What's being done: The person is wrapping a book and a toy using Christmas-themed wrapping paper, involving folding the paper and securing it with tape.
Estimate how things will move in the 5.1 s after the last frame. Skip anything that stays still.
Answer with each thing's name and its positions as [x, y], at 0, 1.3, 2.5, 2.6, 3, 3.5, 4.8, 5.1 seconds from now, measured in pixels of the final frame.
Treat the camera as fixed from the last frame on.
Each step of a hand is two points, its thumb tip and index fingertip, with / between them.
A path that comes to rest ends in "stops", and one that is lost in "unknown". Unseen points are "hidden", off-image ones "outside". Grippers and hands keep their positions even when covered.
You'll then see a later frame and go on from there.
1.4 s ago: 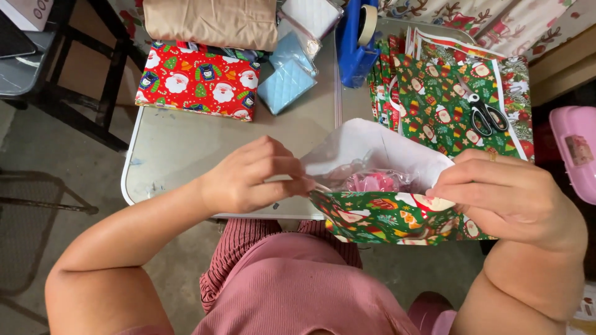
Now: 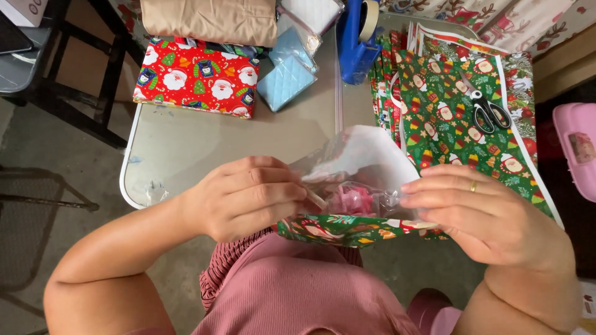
green Christmas wrapping paper package: [359, 200] [340, 111] [351, 116] [352, 118] [347, 110] [341, 105] [335, 119] [329, 120]
left hand: [281, 213]/[299, 202] [288, 91]/[279, 72] [288, 100]/[293, 83] [287, 112]/[289, 85] [297, 76]/[292, 37] [303, 102]/[300, 72] [267, 93]/[273, 103] [262, 88]/[274, 92]
right hand: [440, 222]/[423, 220] [413, 100]/[424, 89] [419, 115]/[431, 103] [424, 117]/[436, 99] [432, 95]/[451, 87] [399, 101]/[407, 77] [408, 130]/[406, 131] [398, 123]/[394, 129]

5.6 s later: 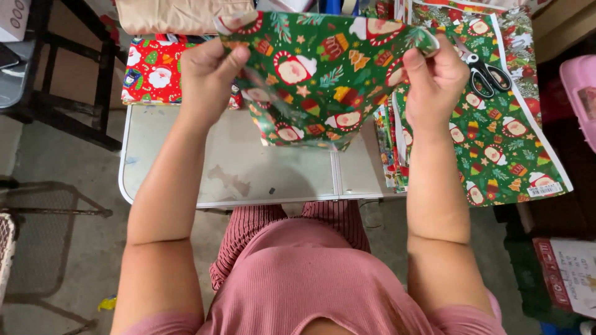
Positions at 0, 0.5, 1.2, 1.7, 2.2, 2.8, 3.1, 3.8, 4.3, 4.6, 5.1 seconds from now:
green Christmas wrapping paper package: [317, 79] [349, 78] [334, 50] [315, 91] [308, 103] [304, 119] stops
left hand: [246, 48]/[246, 61] [289, 152]/[284, 105] [245, 37]/[238, 39] [249, 43]/[226, 47] [258, 159]/[271, 153] [346, 156]/[362, 122] [348, 163]/[362, 120] [328, 198]/[332, 170] [303, 186]/[305, 184] [271, 187]/[275, 186] [272, 185]/[260, 186]
right hand: [409, 50]/[408, 60] [448, 37]/[443, 64] [442, 30]/[441, 29] [404, 30]/[414, 38] [368, 157]/[365, 162] [353, 177]/[353, 180] [359, 178]/[356, 181] [348, 178]/[342, 178] [350, 182]/[346, 181] [352, 183]/[348, 182] [350, 180]/[355, 183]

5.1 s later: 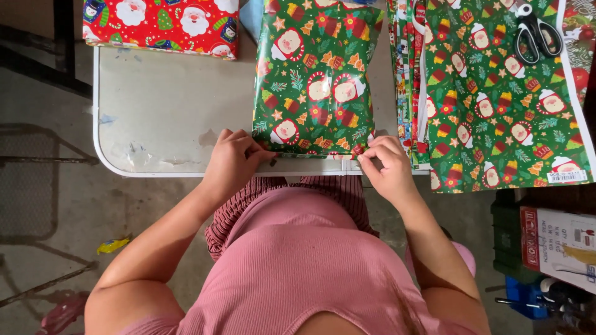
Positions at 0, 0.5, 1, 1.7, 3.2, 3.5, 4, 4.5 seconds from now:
left hand: [272, 157]/[259, 156] [269, 155]/[251, 145] [283, 164]/[303, 160] [305, 160]/[306, 162] [272, 159]/[250, 152] [269, 155]/[245, 153] [277, 165]/[281, 160] [295, 172]/[315, 155]
right hand: [359, 155]/[365, 158] [361, 155]/[366, 154] [358, 154]/[332, 155] [326, 157]/[321, 158] [370, 155]/[375, 153] [370, 152]/[366, 152] [344, 158]/[356, 161] [326, 155]/[351, 158]

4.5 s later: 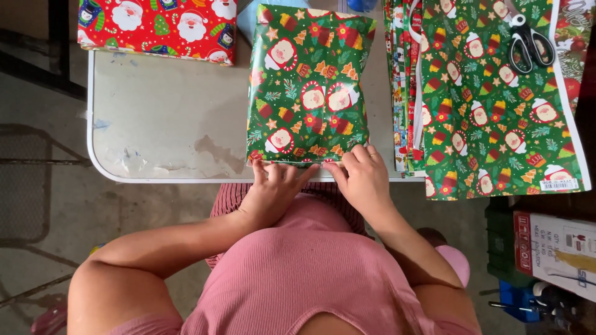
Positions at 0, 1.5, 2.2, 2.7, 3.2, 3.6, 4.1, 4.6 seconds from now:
left hand: [293, 181]/[313, 164] [296, 174]/[296, 173] [305, 169]/[303, 170] [309, 183]/[313, 173] [297, 173]/[294, 174] [296, 167]/[295, 167] [289, 166]/[288, 165] [275, 166]/[265, 164]
right hand: [324, 165]/[348, 168] [354, 166]/[354, 165] [329, 171]/[335, 169] [324, 177]/[324, 168] [339, 169]/[341, 164] [329, 171]/[337, 167] [336, 164]/[338, 162] [341, 164]/[350, 165]

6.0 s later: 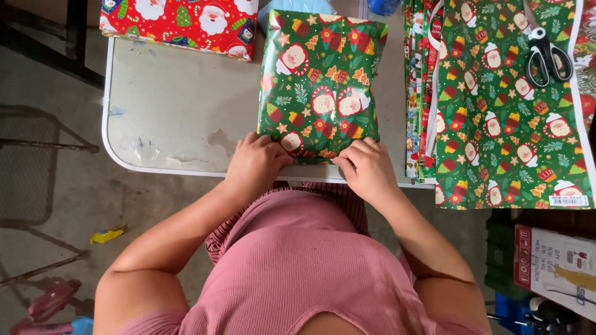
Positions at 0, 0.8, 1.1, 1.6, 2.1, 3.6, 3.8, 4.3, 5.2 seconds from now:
left hand: [295, 162]/[281, 159] [281, 163]/[257, 158] [275, 162]/[253, 158] [273, 159]/[251, 158] [266, 158]/[245, 151] [316, 186]/[328, 172] [313, 182]/[329, 165] [302, 179]/[319, 163] [316, 179]/[319, 165]
right hand: [333, 159]/[343, 163] [336, 160]/[354, 163] [346, 160]/[365, 162] [360, 158]/[378, 161] [367, 157]/[381, 162] [368, 161]/[375, 162] [367, 160]/[374, 161] [368, 158]/[365, 157] [346, 167]/[343, 166]

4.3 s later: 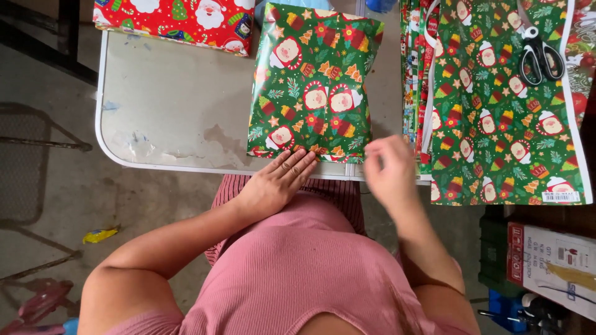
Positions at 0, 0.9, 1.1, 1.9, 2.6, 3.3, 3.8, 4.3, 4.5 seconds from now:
piece of clear tape: hidden hidden hidden hidden outside [384, 17] [377, 187] [384, 191] [386, 196]
left hand: [300, 178]/[317, 162] [314, 178]/[317, 164] [316, 180]/[321, 157] [317, 180]/[324, 153] [310, 178]/[318, 158] [311, 176]/[319, 158] [317, 178]/[321, 159] stops
right hand: [366, 157]/[362, 156] [344, 166]/[341, 165] [407, 34]/[405, 36] outside outside [389, 14]/[389, 20] [383, 182]/[379, 194] [396, 186]/[389, 188] [441, 7]/[435, 10]

